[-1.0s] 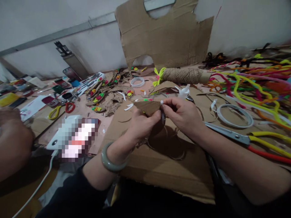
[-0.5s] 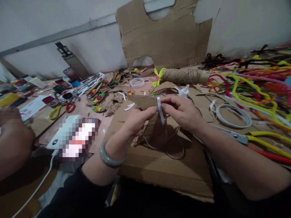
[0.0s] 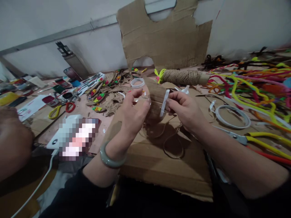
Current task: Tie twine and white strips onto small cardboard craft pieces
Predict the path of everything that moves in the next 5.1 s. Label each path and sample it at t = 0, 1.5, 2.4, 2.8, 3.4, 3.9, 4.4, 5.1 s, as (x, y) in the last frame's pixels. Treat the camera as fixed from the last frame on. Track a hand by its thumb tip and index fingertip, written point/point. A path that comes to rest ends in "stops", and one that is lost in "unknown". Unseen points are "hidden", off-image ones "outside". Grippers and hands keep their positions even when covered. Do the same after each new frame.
left hand: (150, 100)/(147, 95) (155, 107)/(156, 111) (153, 106)/(155, 110) (157, 107)/(157, 108) (155, 106)/(155, 108) (152, 101)/(147, 93) (163, 116)/(160, 118) (164, 113)/(163, 113)
right hand: (163, 101)/(164, 103) (158, 112)/(158, 111) (157, 113)/(158, 112) (158, 111)/(159, 111) (157, 112)/(159, 111) (161, 103)/(165, 102) (165, 99)/(165, 97) (165, 98)/(161, 99)

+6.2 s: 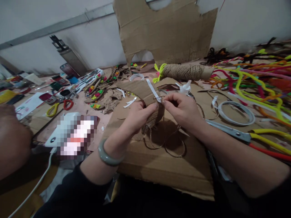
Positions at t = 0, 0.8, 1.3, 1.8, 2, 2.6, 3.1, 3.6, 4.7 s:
cardboard craft piece with white strip and twine: (148, 98) (146, 97) (146, 98) (147, 98) (147, 99) (149, 100) (150, 100) (153, 102) (157, 105)
right hand: (163, 102)/(162, 105) (161, 105)/(160, 109) (158, 105)/(160, 109) (159, 107)/(162, 111) (159, 104)/(161, 109) (160, 104)/(163, 109) (160, 104)/(162, 108) (161, 103)/(165, 108) (163, 98)/(165, 103)

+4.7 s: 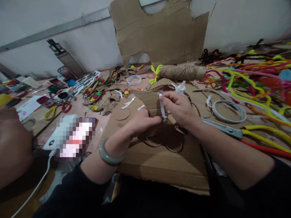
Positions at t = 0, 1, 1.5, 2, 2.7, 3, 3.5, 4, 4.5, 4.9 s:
cardboard craft piece with white strip and twine: (154, 105) (154, 106) (143, 98) (144, 99) (141, 97) (141, 98) (143, 98) (144, 100) stops
left hand: (160, 120)/(157, 122) (161, 121)/(159, 122) (155, 104)/(155, 103) (156, 106)/(157, 103) (153, 103)/(154, 102) (154, 105)/(154, 106) (154, 108)/(155, 109) (155, 108)/(157, 106) (155, 108)/(158, 106) (155, 107)/(155, 108)
right hand: (159, 98)/(161, 103) (160, 97)/(158, 99) (161, 99)/(161, 101) (159, 102)/(158, 103) (158, 103)/(157, 102) (157, 104)/(155, 104) (159, 103)/(158, 106) (160, 104)/(159, 106) stops

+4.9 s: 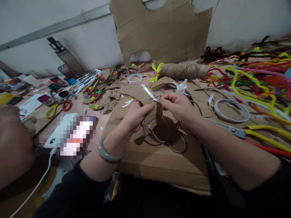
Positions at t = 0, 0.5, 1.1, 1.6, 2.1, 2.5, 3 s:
left hand: (156, 106)/(156, 107) (157, 107)/(157, 105) (153, 104)/(153, 108) (154, 105)/(154, 108) (154, 103)/(155, 104) (154, 100)/(153, 104) unknown

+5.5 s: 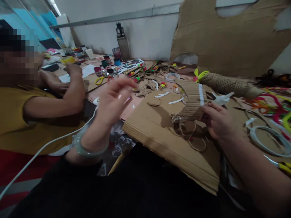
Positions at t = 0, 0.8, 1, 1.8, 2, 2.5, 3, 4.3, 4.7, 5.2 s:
cardboard craft piece with white strip and twine: (193, 102) (200, 96) (201, 97) (202, 97) (204, 97) (201, 97) (201, 99) (203, 101) (201, 102) (204, 100)
right hand: (198, 107)/(202, 107) (200, 109)/(198, 110) (197, 113)/(197, 113) (193, 114)/(193, 114) (192, 113)/(194, 114) (193, 114)/(193, 115) (194, 115)/(193, 115) (193, 115)/(191, 117) (191, 117)/(196, 125) (195, 116)/(193, 122)

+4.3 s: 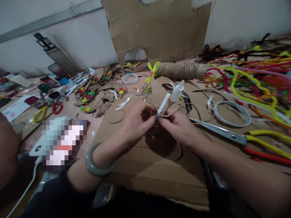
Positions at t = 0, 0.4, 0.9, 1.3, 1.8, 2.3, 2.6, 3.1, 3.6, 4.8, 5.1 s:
cardboard craft piece with white strip and twine: (161, 101) (159, 102) (161, 99) (163, 98) (164, 98) stops
right hand: (158, 119)/(157, 123) (157, 122)/(165, 130) (160, 120)/(159, 129) (159, 119)/(159, 128) (158, 118)/(161, 129) (158, 118)/(160, 129) (158, 119)/(161, 130) (158, 118)/(159, 127) stops

